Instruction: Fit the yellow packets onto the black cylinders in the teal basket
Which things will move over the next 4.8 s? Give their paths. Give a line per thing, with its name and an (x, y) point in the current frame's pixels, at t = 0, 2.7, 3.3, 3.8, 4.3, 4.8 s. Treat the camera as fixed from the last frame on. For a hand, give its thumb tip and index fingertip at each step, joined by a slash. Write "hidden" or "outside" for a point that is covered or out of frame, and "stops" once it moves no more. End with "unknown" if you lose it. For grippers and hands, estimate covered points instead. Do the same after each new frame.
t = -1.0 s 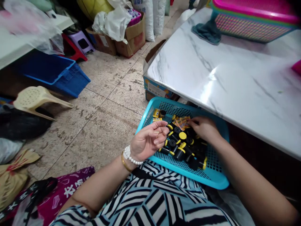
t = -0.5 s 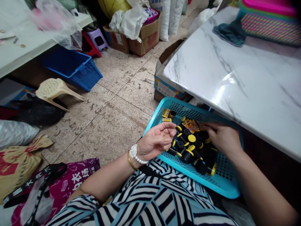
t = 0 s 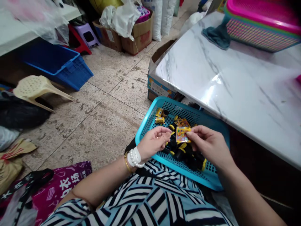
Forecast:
yellow packet sleeve: (183, 134) (162, 135) (153, 128) (155, 126) (166, 127) (168, 131)
black cylinder with yellow cap: hidden hidden hidden (171, 127) (181, 131) (178, 136)
left hand: (172, 134)/(171, 134) (161, 139)/(161, 141) (152, 126)/(150, 130) (155, 125)/(152, 126) (168, 126)/(164, 127) (168, 128)/(164, 129)

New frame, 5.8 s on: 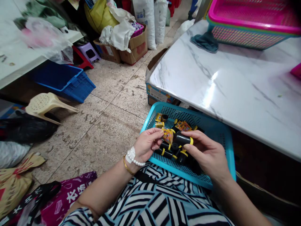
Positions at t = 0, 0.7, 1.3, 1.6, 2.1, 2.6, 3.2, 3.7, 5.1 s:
yellow packet sleeve: (168, 136) (170, 138) (168, 143) (170, 142) (173, 143) (170, 143) (174, 145) (175, 150) (159, 115)
black cylinder with yellow cap: (182, 139) (178, 141) (176, 145) (175, 144) (176, 145) (173, 144) (175, 145) (177, 151) (160, 114)
left hand: (166, 132)/(163, 133) (168, 134)/(165, 135) (176, 148)/(174, 141) (181, 144)/(180, 143) (183, 144)/(179, 143) (181, 141)/(176, 145) (180, 142)/(174, 150) (178, 144)/(174, 151) (170, 153)/(174, 141)
right hand: (185, 144)/(183, 135) (180, 146)/(176, 132) (179, 152)/(177, 138) (182, 150)/(179, 137) (183, 150)/(180, 140) (179, 150)/(179, 142) (181, 149)/(176, 140) (182, 155)/(180, 146) (177, 131)/(177, 122)

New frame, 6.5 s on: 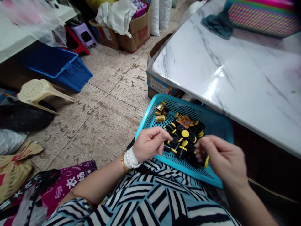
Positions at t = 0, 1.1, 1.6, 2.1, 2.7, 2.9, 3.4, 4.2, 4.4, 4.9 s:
yellow packet sleeve: (185, 121) (185, 121) (183, 122) (185, 120) (181, 128) (182, 129) (179, 133) (168, 123) (168, 126) (179, 134)
left hand: (168, 137)/(172, 138) (169, 135)/(171, 130) (171, 136)/(172, 130) (176, 133)/(175, 127) (173, 125)/(171, 128) (170, 126)/(170, 129) (174, 131)/(174, 134) (165, 123)/(160, 127) (167, 127)/(161, 129) (173, 131)/(172, 135)
right hand: (198, 141)/(196, 149) (184, 119)/(187, 118) (190, 120)/(185, 118) (191, 123)/(193, 125) (181, 128)/(178, 137) (183, 129)/(179, 137) (181, 134)/(180, 147) (174, 140)/(174, 138) (175, 143)/(172, 141) (199, 169)/(185, 160)

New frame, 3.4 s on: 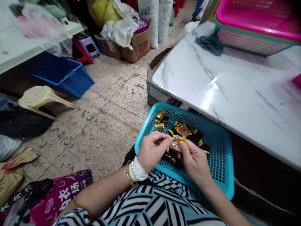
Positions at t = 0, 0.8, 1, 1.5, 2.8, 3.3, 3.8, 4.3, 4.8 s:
yellow packet sleeve: (177, 143) (166, 134) (166, 136) (177, 145) (184, 144) (174, 145) (178, 151) (181, 150) (185, 150)
black cylinder with yellow cap: hidden hidden hidden (192, 175) (191, 145) (178, 146) (180, 150) stops
left hand: (173, 140)/(173, 143) (164, 132)/(160, 136) (166, 136)/(160, 138) (172, 140)/(171, 144) (176, 138)/(174, 137) (188, 147)/(184, 144) (186, 156)/(186, 147) (182, 154)/(183, 148) (184, 154)/(184, 148)
right hand: (180, 143)/(179, 156) (173, 148)/(173, 146) (174, 152)/(172, 149) (198, 179)/(185, 170) (188, 150)/(196, 143) (185, 152)/(185, 143) (184, 156)/(184, 146) (183, 155)/(185, 145) (182, 151)/(180, 145)

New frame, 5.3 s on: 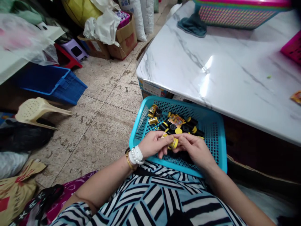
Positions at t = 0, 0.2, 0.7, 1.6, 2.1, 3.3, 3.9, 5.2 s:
yellow packet sleeve: (170, 141) (168, 145) (164, 145) (162, 142) (144, 126) hidden hidden (145, 130)
black cylinder with yellow cap: (172, 142) (168, 145) (166, 146) (164, 145) (145, 127) hidden hidden (145, 130)
yellow packet sleeve: (176, 120) (176, 120) (176, 120) (176, 120) hidden (173, 119) (171, 133) (169, 134)
left hand: (175, 137)/(169, 146) (172, 132)/(168, 147) (170, 135)/(169, 146) (172, 138)/(168, 146) (154, 129)/(145, 116) (163, 128)/(158, 133) (169, 133)/(166, 137) (165, 136)/(163, 140)
right hand: (176, 139)/(171, 138) (176, 148)/(173, 142) (174, 147)/(171, 140) (173, 147)/(170, 144) (161, 132)/(157, 125) (178, 117)/(179, 117) (167, 139)/(171, 134) (167, 138)/(172, 147)

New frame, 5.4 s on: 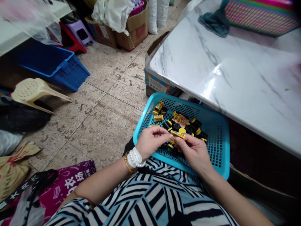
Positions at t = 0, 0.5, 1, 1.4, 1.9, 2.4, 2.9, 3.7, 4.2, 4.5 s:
yellow packet sleeve: (177, 134) (178, 135) (177, 136) (176, 133) (154, 128) (159, 131) (173, 129) (183, 128) (178, 137) (174, 138)
black cylinder with yellow cap: hidden hidden hidden hidden hidden hidden (186, 133) (193, 131) (182, 139) (179, 140)
left hand: (174, 135)/(170, 138) (175, 137)/(171, 136) (174, 136)/(171, 136) (171, 134)/(168, 134) (156, 126)/(152, 129) (161, 131)/(159, 130) (174, 127)/(172, 126) (178, 127)/(177, 128) (188, 145)/(184, 136) (185, 144)/(183, 136)
right hand: (176, 138)/(177, 147) (176, 139)/(176, 146) (175, 139)/(175, 147) (175, 137)/(178, 148) (166, 142)/(165, 141) (168, 149)/(163, 144) (191, 136)/(193, 127) (188, 136)/(198, 131) (186, 147)/(188, 139) (183, 148)/(185, 141)

